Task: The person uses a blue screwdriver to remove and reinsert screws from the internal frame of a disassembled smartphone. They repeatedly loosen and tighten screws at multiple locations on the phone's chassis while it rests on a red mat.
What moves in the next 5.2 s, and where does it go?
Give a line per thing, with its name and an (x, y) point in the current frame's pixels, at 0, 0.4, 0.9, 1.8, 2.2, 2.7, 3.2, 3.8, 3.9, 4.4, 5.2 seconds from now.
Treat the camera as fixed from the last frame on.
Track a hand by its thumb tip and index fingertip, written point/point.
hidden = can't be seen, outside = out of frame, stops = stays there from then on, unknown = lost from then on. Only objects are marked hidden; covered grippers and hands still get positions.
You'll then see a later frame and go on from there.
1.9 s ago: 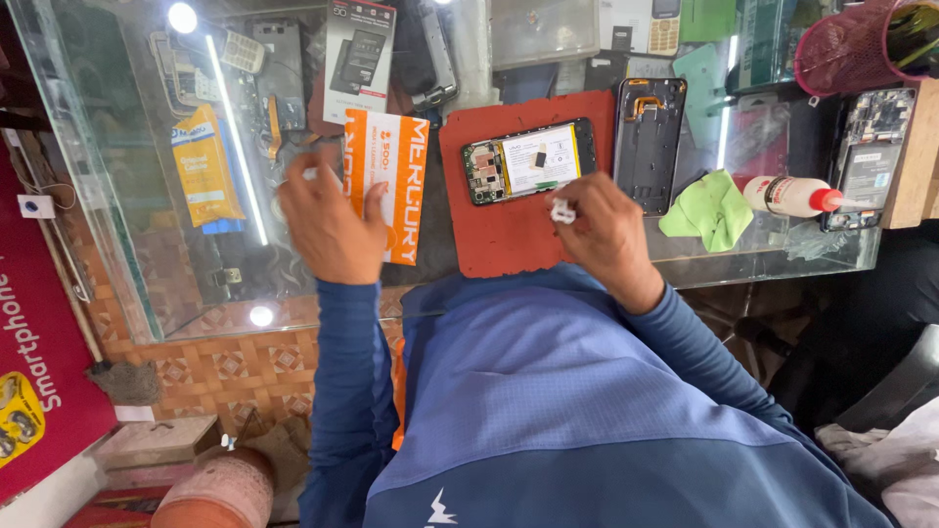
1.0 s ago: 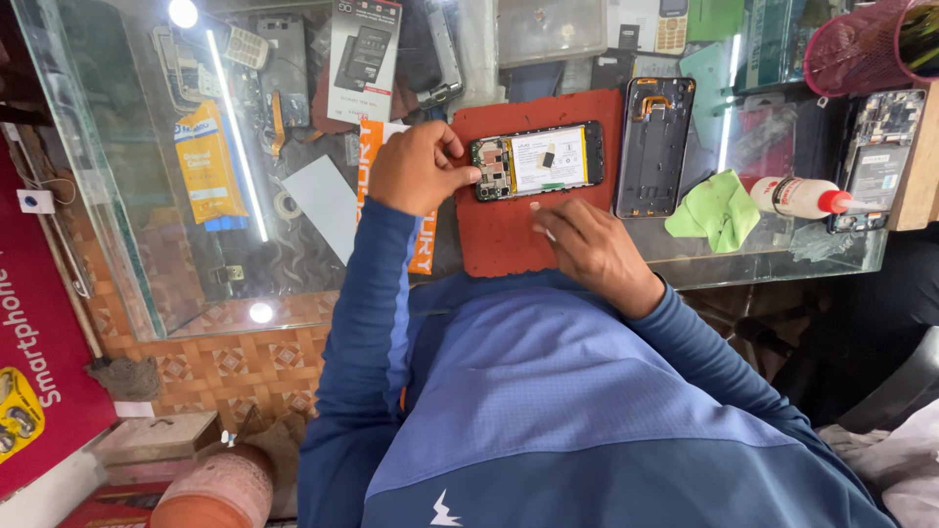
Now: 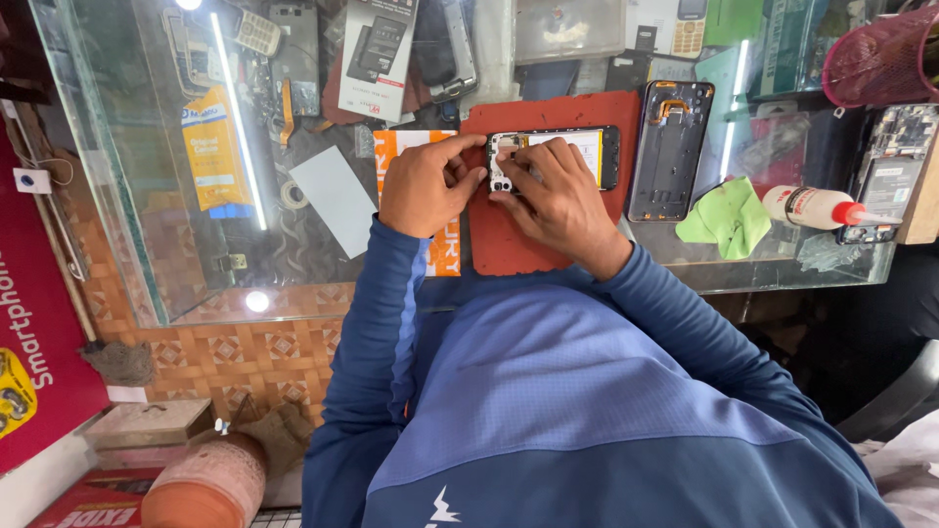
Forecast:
blue screwdriver: hidden hidden hidden hidden hidden hidden hidden outside outside (670, 242) (657, 242)
left hand: (483, 174)/(483, 142) (488, 172)/(491, 136) (490, 177)/(484, 127) (500, 197)/(498, 147) (500, 208)/(494, 153) (514, 194)/(520, 134) (551, 197)/(557, 120) (689, 145)/(688, 147) (691, 149)/(686, 152) (687, 122)/(680, 116) (699, 153)/(696, 146)
right hand: (495, 200)/(499, 160) (500, 198)/(496, 164) (501, 197)/(492, 159) (620, 167)/(639, 134) (707, 190)/(748, 156) outside outside outside outside (668, 240)/(699, 243) (638, 243)/(680, 239)

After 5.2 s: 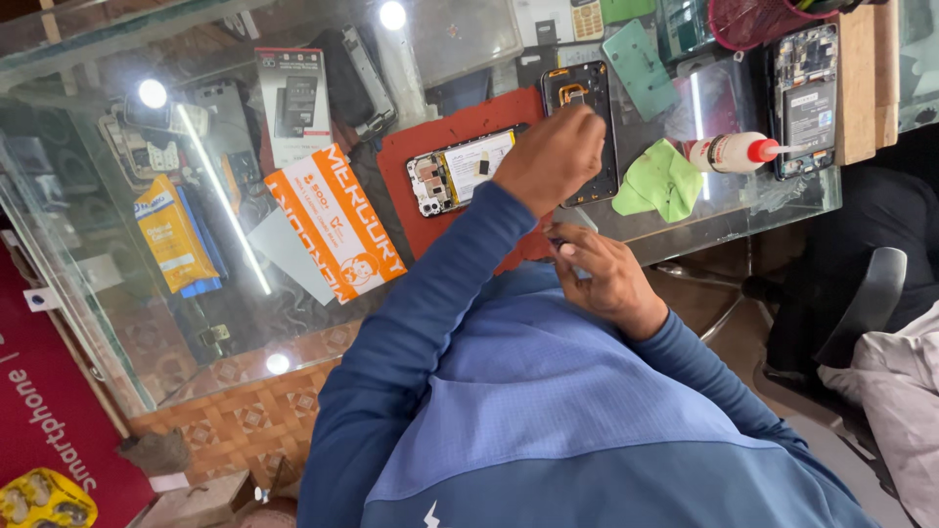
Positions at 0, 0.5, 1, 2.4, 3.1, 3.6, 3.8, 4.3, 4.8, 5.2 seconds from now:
blue screwdriver: (560, 245) (578, 226) (545, 242) (421, 212) stops
left hand: (593, 143)/(587, 138) (484, 233)/(452, 214) (499, 243)/(461, 229) (396, 238)/(388, 213) (398, 241)/(392, 213) (397, 231)/(396, 206) (410, 215)/(409, 185) (413, 210)/(416, 195) stops
right hand: (552, 247)/(570, 242) (563, 233)/(621, 228) (531, 249)/(585, 253) (435, 216)/(428, 207) (436, 217)/(422, 206) (432, 219)/(424, 208) (434, 218)/(429, 204) (424, 224)/(417, 208) stops

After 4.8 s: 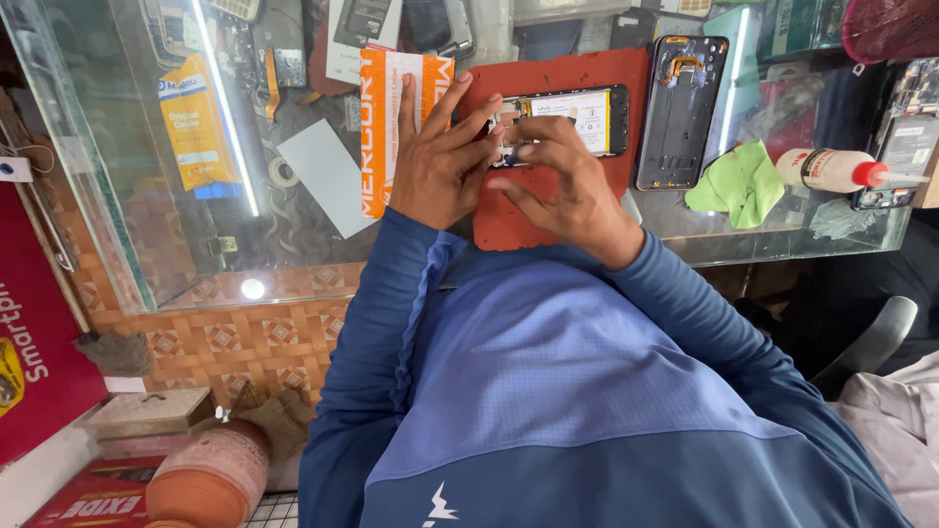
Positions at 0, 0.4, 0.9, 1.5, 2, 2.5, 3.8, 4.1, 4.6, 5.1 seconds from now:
blue screwdriver: (514, 157) (517, 156) (514, 158) (517, 155) (678, 112) (740, 117) (565, 208) (543, 191) (576, 212) (573, 221)
left hand: (496, 149)/(500, 142) (494, 149)/(500, 141) (495, 149)/(497, 143) (493, 152)/(501, 134) (493, 152)/(500, 139) (490, 147)/(496, 91) (528, 216)/(530, 203) (510, 226)/(506, 219) (514, 218)/(511, 201) (518, 218)/(506, 208)
right hand: (507, 174)/(535, 149) (506, 166)/(534, 145) (511, 170)/(527, 153) (512, 165)/(533, 148) (657, 119)/(737, 89) (729, 123)/(738, 119) (542, 211)/(556, 206) (547, 206)/(537, 197) (557, 217)/(628, 205) (549, 226)/(614, 226)

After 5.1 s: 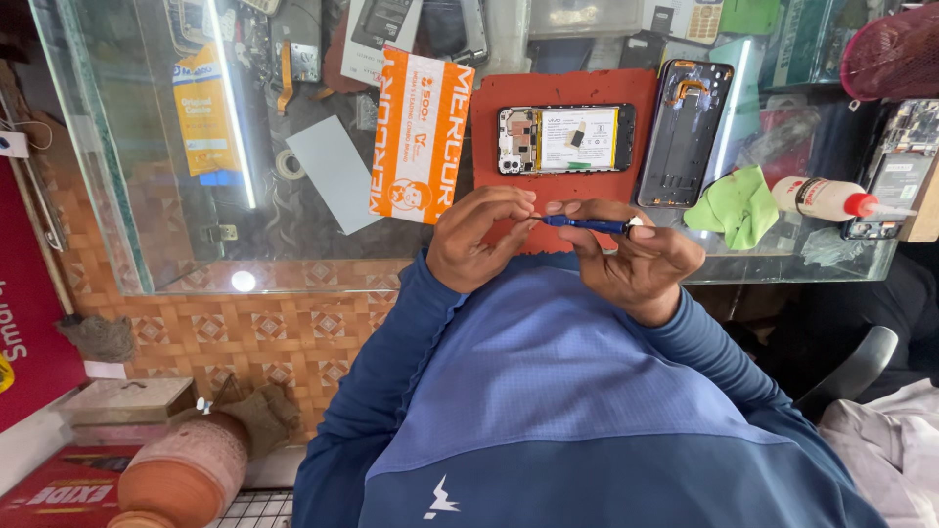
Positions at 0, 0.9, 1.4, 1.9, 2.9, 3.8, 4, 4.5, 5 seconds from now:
blue screwdriver: (590, 224) (577, 228) (547, 237) (538, 109) (525, 104) (511, 98) (519, 97) (514, 100) (509, 91)
orange and white Mercury packet: (421, 136) (421, 136) (421, 136) (409, 134) (399, 144) (399, 144) (399, 144) (399, 144) (409, 144)
left hand: (532, 221)/(522, 209) (524, 218)/(515, 209) (521, 214)/(515, 207) (485, 138)/(507, 113) (479, 129)/(500, 106) (511, 178)/(497, 132) (514, 175)/(500, 130) (515, 176)/(500, 131) (511, 145)/(502, 131)
right hand: (564, 229)/(631, 231) (557, 231)/(615, 231) (537, 237)/(561, 241) (539, 119)/(567, 92) (534, 113)/(549, 83) (516, 103)/(526, 74) (505, 106)/(535, 63) (498, 107)/(524, 66) (514, 100)/(514, 61)

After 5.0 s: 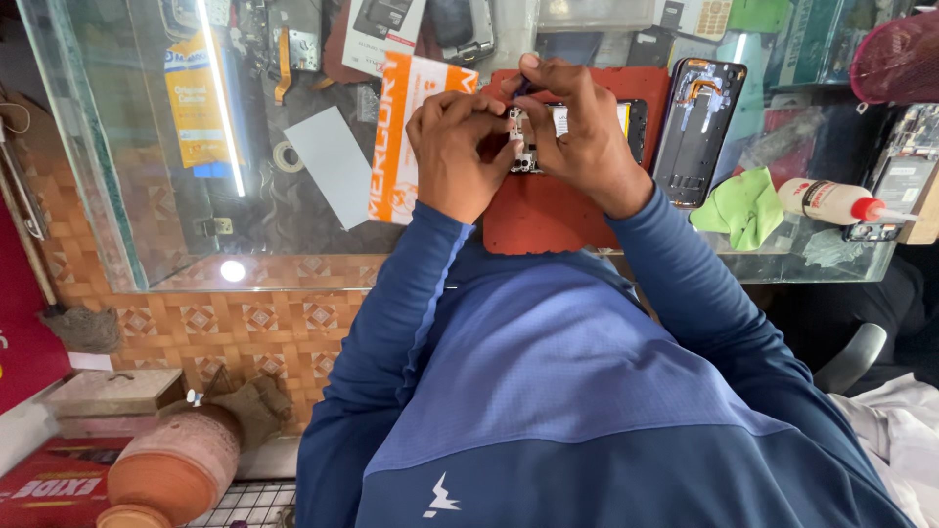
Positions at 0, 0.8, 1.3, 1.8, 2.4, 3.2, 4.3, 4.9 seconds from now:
opened smartphone with exposed battery: (566, 132) (568, 130) (568, 130) (578, 129) (612, 124) (580, 127) stops
blue screwdriver: (521, 88) (522, 91) (524, 92) (531, 92) (544, 78) (546, 84) (583, 147) (576, 127)
orange and white Mercury packet: (418, 139) (408, 177) stops
left hand: (519, 144)/(510, 129) (520, 130)/(499, 141) (517, 133)/(505, 141) (514, 132)/(507, 141) (524, 136)/(509, 130) (520, 139)/(505, 134) (517, 128)/(516, 89) (500, 110)/(508, 80)
right hand: (525, 98)/(529, 58) (529, 101)/(536, 67) (520, 115)/(549, 74) (523, 118)/(556, 78) (532, 98)/(563, 55) (534, 90)/(565, 49) (579, 154)/(578, 111) (546, 174)/(573, 109)

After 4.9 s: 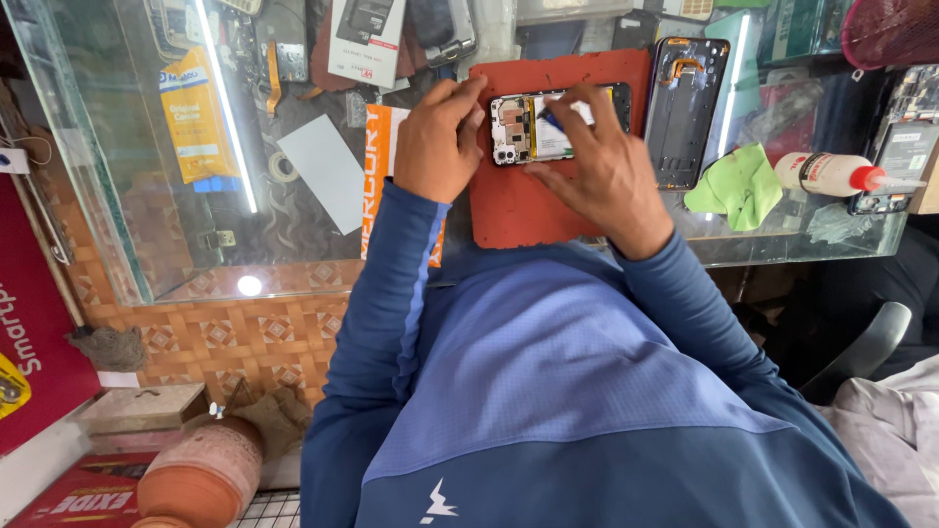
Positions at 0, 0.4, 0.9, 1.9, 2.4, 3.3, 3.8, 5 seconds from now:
opened smartphone with exposed battery: (558, 128) (564, 128) (556, 139) (562, 174) (574, 167) (554, 159) (587, 151) (587, 151)
blue screwdriver: (555, 122) (567, 94) (574, 118) (603, 107) (547, 91) (540, 140) (575, 119) (588, 222)
orange and white Mercury packet: (393, 182) (394, 197) (403, 204) stops
small white phone frame cover: (508, 131) (508, 131) (498, 106) (536, 147) (508, 137) (506, 160) (527, 157) (527, 157)
left hand: (478, 110)/(483, 79) (481, 135)/(473, 139) (493, 117)/(498, 102) (536, 154)/(535, 127) (500, 145)/(503, 127) (486, 139)/(468, 168) (497, 92)/(488, 97) (519, 217)/(487, 198)
right hand: (529, 171)/(550, 103) (551, 167)/(569, 85) (518, 179)/(572, 106) (567, 131)/(560, 112) (514, 121)/(512, 104) (530, 204)/(535, 124) (564, 165)/(577, 116) (566, 222)/(631, 233)

